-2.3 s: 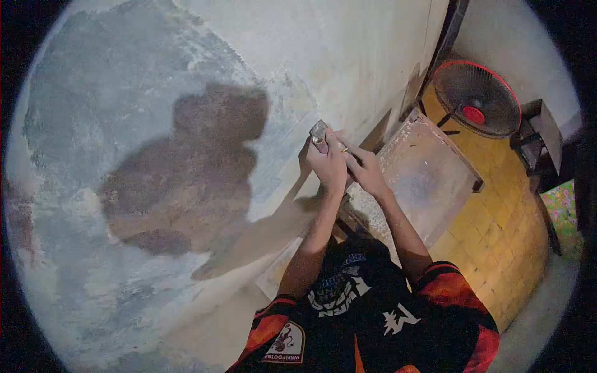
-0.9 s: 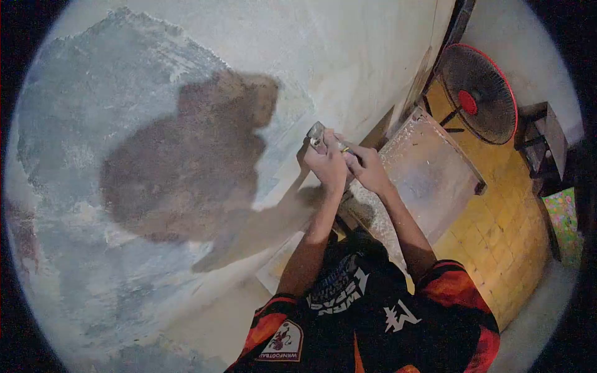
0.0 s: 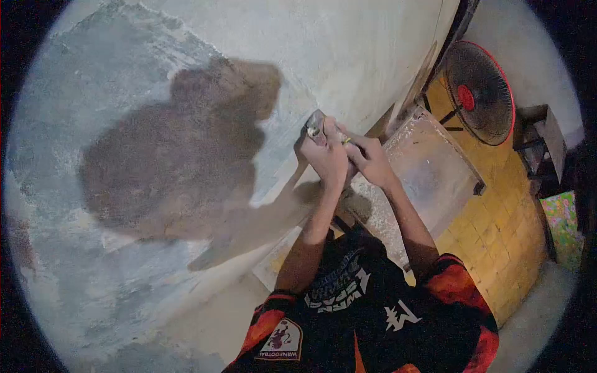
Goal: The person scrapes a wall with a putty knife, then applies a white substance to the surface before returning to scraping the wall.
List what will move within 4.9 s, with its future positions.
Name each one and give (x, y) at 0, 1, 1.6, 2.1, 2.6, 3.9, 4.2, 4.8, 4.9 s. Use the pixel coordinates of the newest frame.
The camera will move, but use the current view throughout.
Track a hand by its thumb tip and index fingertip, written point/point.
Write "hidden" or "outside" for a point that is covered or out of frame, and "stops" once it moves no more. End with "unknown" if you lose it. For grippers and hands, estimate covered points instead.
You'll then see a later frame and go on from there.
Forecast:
putty knife with blue and yellow handle: (340, 137) (341, 138) (341, 137) (345, 139) (346, 140) (344, 153) (345, 149) (347, 145) (339, 139)
small container of white paste: (316, 136) (313, 135) (315, 137) (318, 138) (318, 138) (321, 149) (321, 144) (321, 143) (311, 138)
right hand: (345, 148)/(339, 128) (345, 147)/(339, 127) (345, 147)/(339, 129) (346, 148)/(340, 128) (349, 148)/(343, 128) (355, 166)/(354, 157) (353, 163)/(353, 156) (355, 157)/(355, 150) (349, 152)/(350, 145)

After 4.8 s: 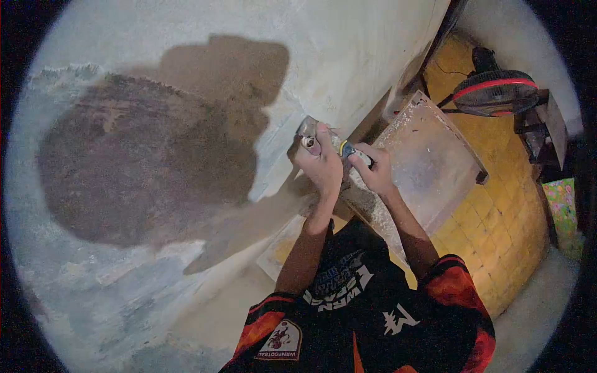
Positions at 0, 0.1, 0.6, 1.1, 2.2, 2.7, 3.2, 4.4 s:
putty knife with blue and yellow handle: (340, 145) (330, 140) (339, 145) (334, 143) (340, 144) (343, 145) (328, 144) (292, 252)
small container of white paste: (311, 145) (298, 142) (310, 143) (301, 139) (308, 140) (306, 141) (285, 145) (250, 247)
left hand: (319, 124)/(323, 127) (314, 124)/(320, 127) (320, 124)/(329, 130) (316, 124)/(318, 127) (320, 124)/(329, 128) (322, 122)/(331, 127) (300, 124)/(313, 127) (255, 248)/(251, 244)
right hand: (349, 157)/(349, 148) (342, 152)/(343, 144) (350, 157)/(349, 151) (346, 159)/(345, 154) (353, 156)/(353, 149) (356, 157)/(357, 149) (343, 163)/(342, 145) (273, 217)/(278, 183)

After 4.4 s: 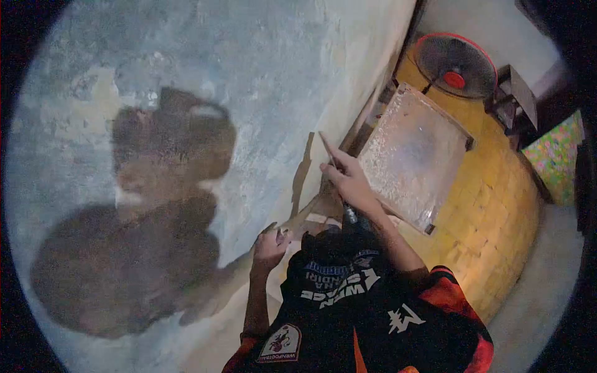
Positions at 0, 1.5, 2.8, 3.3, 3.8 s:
putty knife with blue and yellow handle: (348, 204) (346, 186) stops
left hand: (290, 232)/(282, 232) (284, 246)/(284, 243) stops
right hand: (325, 169)/(325, 136) (337, 141)/(334, 109) (340, 133)/(336, 102) stops

